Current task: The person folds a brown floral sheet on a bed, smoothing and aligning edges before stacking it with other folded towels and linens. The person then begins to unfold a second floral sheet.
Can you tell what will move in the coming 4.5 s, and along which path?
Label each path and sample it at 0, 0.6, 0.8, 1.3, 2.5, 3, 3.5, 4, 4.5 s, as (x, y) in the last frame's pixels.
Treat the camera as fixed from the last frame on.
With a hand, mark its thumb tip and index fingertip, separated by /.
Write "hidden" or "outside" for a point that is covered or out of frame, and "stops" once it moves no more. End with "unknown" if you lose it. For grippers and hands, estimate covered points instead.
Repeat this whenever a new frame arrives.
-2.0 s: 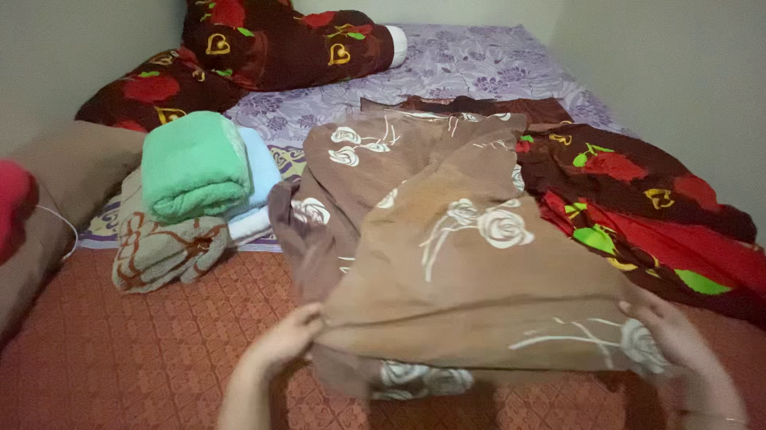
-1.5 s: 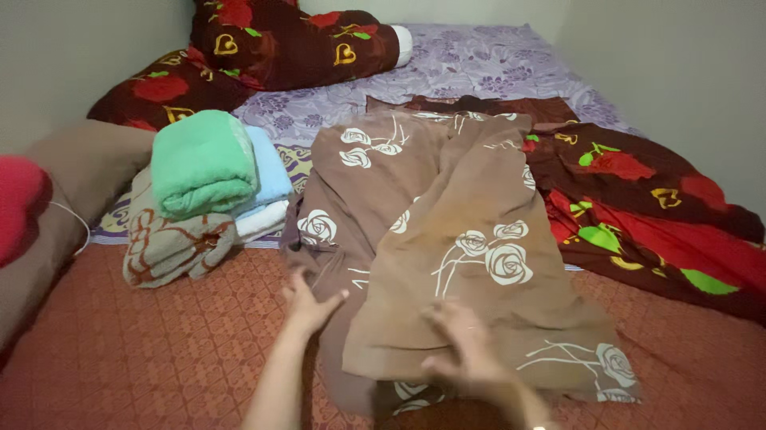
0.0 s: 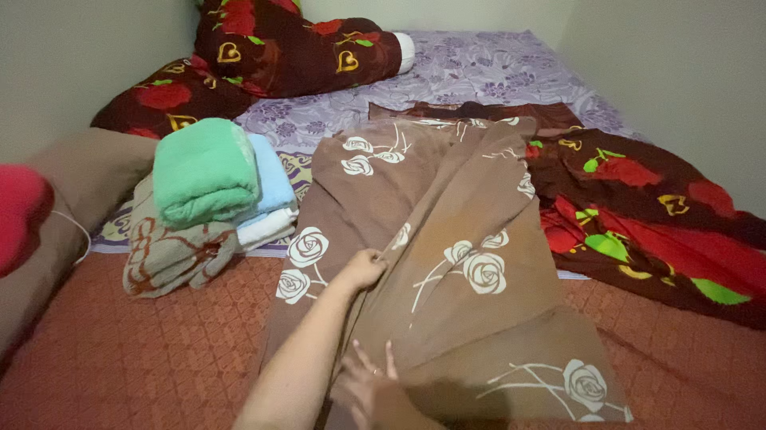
brown sheet with white roses: (437, 263) (431, 252) (429, 246) (427, 232) (421, 232) (416, 233) (416, 240) (425, 253) (427, 259)
left hand: (387, 262)/(383, 258) (435, 218)/(417, 215) (435, 208)/(426, 209) (370, 175)/(369, 174) (353, 161)/(343, 180) (320, 167)/(316, 181) (322, 200)/(326, 207) (351, 266)/(338, 253) (325, 302)/(313, 302)
right hand: (348, 404)/(341, 387) (366, 367)/(356, 350) (374, 342)/(363, 325) (425, 222)/(422, 198) (499, 181)/(521, 173) (498, 194)/(516, 175) (507, 223)/(523, 210) (527, 261)/(528, 272) (538, 282)/(545, 288)

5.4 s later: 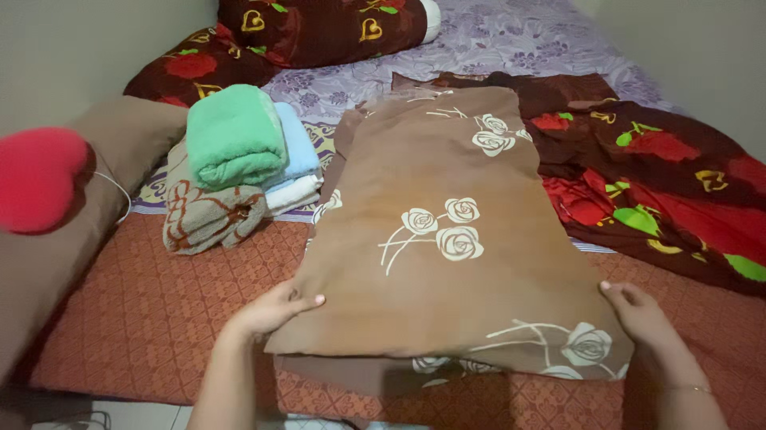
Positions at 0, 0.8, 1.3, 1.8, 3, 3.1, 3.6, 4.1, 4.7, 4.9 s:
brown sheet with white roses: (443, 225) (438, 226) (437, 229) (439, 234) (438, 248) (441, 243) (441, 231) (441, 226) (441, 222) (447, 221)
left hand: (319, 303)/(324, 286) (315, 292)/(298, 280) (313, 325)/(303, 313) (317, 301)/(284, 296) (340, 245)/(323, 239) (355, 216)/(330, 211) (368, 162)/(361, 177) (413, 127)/(385, 134) (471, 175)/(464, 165) (424, 114)/(417, 133)
right hand: (600, 283)/(597, 293) (568, 306)/(572, 302) (580, 321)/(594, 318) (584, 297)/(586, 304) (563, 276)/(569, 274) (549, 246)/(549, 247) (531, 192)/(547, 179) (535, 178)/(547, 171) stops

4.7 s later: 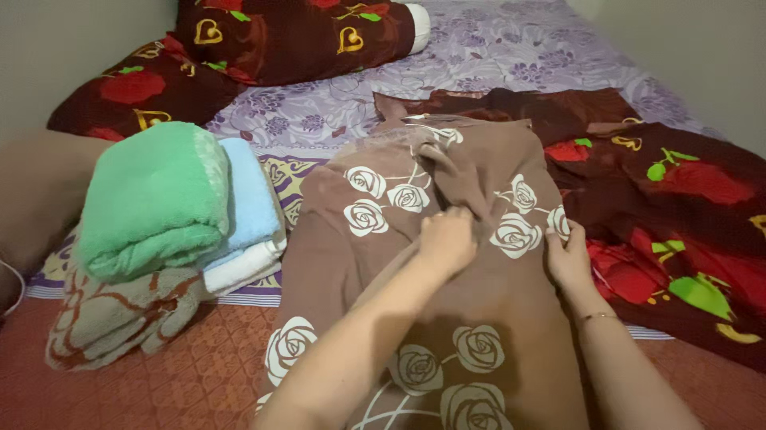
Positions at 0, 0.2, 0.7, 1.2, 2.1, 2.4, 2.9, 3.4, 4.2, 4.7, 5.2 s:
brown sheet with white roses: (437, 287) (445, 287) (423, 281) (422, 281) (427, 286) (424, 310) (439, 334) (439, 393) (439, 412) (434, 385) (432, 376)
left hand: (474, 234)/(464, 219) (414, 158)/(406, 178) (329, 202)/(317, 190) (325, 183)/(321, 153) (314, 281)/(285, 257) (305, 297)/(275, 307) (304, 328)/(308, 312) outside/(285, 413) (298, 391)/(253, 343) (389, 367)/(394, 353) (378, 301)/(374, 274)
right hand: (552, 229)/(567, 220) (551, 230)/(563, 218) (531, 191)/(546, 189) (517, 198)/(512, 170) (545, 274)/(575, 246) (545, 305)/(562, 308) (587, 319)/(587, 312) outside/(630, 420) (574, 404)/(582, 357) (438, 312)/(413, 285) (445, 311)/(444, 278)

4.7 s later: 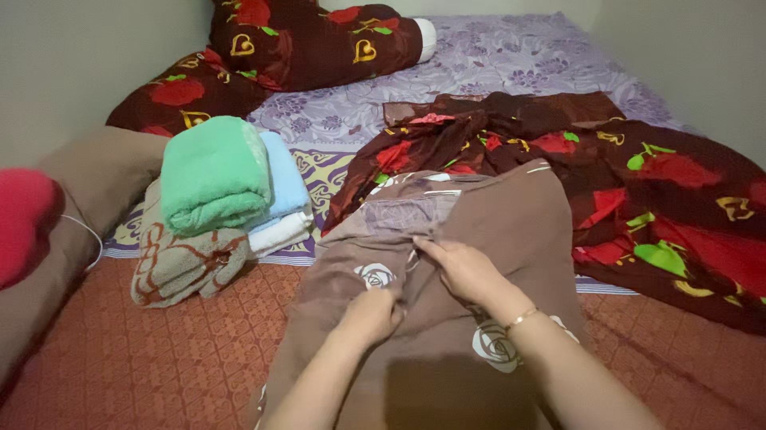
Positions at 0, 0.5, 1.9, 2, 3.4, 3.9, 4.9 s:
left hand: (400, 310)/(404, 301) (391, 263)/(388, 241) (335, 233)/(333, 242) (339, 231)/(336, 236) (332, 173)/(319, 159) (353, 221)/(339, 211) (388, 218)/(390, 212)
right hand: (440, 265)/(420, 244) (446, 266)/(445, 241) (464, 202)/(465, 191) (463, 197)/(466, 186) (458, 208)/(456, 178) (523, 211)/(524, 181) (494, 262)/(485, 240)

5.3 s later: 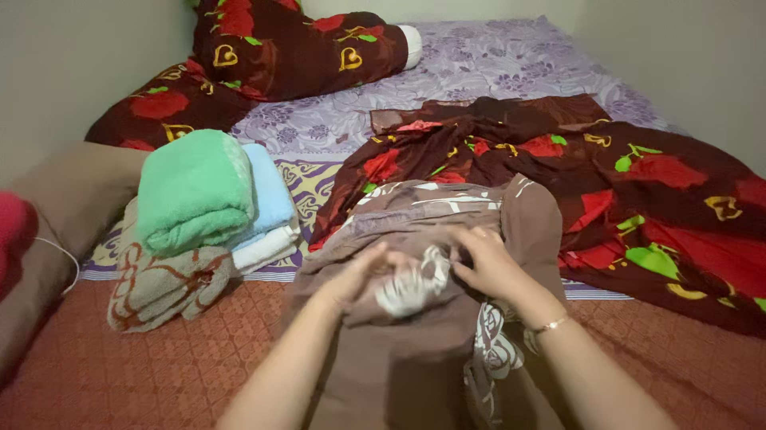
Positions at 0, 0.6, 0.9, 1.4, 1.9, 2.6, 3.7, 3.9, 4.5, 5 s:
brown sheet with white roses: (431, 325) (427, 326) (427, 327) (427, 322) (427, 314) (426, 313) (431, 308) (435, 311) (435, 326) (426, 327)
left hand: (386, 252)/(407, 269) (429, 258)/(444, 278) (433, 244)/(438, 264) (360, 185)/(359, 170) (339, 191)/(344, 180) (316, 227)/(316, 222) (326, 225)/(311, 224) (319, 245)/(313, 262) (314, 264)/(307, 264) (350, 343)/(371, 309)
right hand: (455, 266)/(438, 232) (452, 257)/(453, 250) (484, 243)/(469, 223) (471, 233)/(470, 214) (459, 196)/(456, 174) (481, 175)/(488, 167) (448, 216)/(440, 195) (395, 287)/(386, 275) (358, 313)/(353, 293) (500, 325)/(452, 297)

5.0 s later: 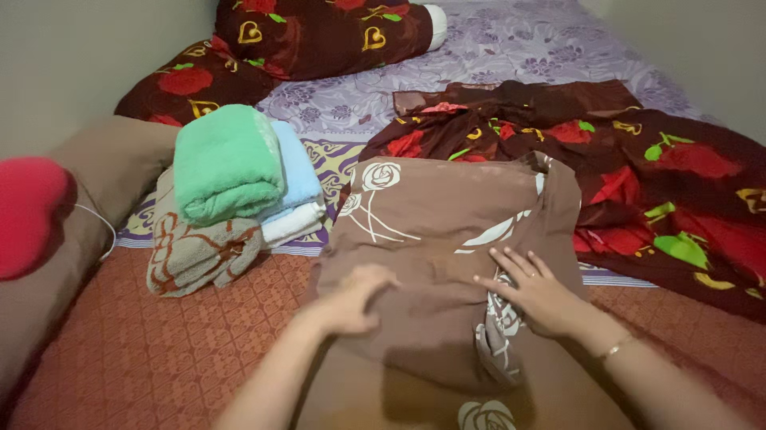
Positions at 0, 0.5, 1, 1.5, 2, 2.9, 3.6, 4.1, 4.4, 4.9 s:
brown sheet with white roses: (449, 305) (450, 299) (451, 287) (445, 287) (459, 275) (454, 276) (449, 294) (455, 305) (450, 298) (450, 294)
left hand: (375, 317)/(395, 285) (398, 284)/(402, 262) (397, 273)/(405, 206) (350, 184)/(352, 190) (355, 170)/(356, 142) (452, 237)/(450, 202) (406, 289)/(395, 252) (352, 267)/(324, 252) (365, 246)/(350, 232) (354, 236)/(352, 237)
right hand: (523, 306)/(475, 278) (456, 194)/(461, 191) (472, 187)/(468, 159) (534, 210)/(520, 178) (542, 155)/(551, 132) (460, 241)/(461, 206) (497, 305)/(500, 275) (552, 280)/(568, 271) (538, 267)/(534, 267) (555, 261)/(545, 271)

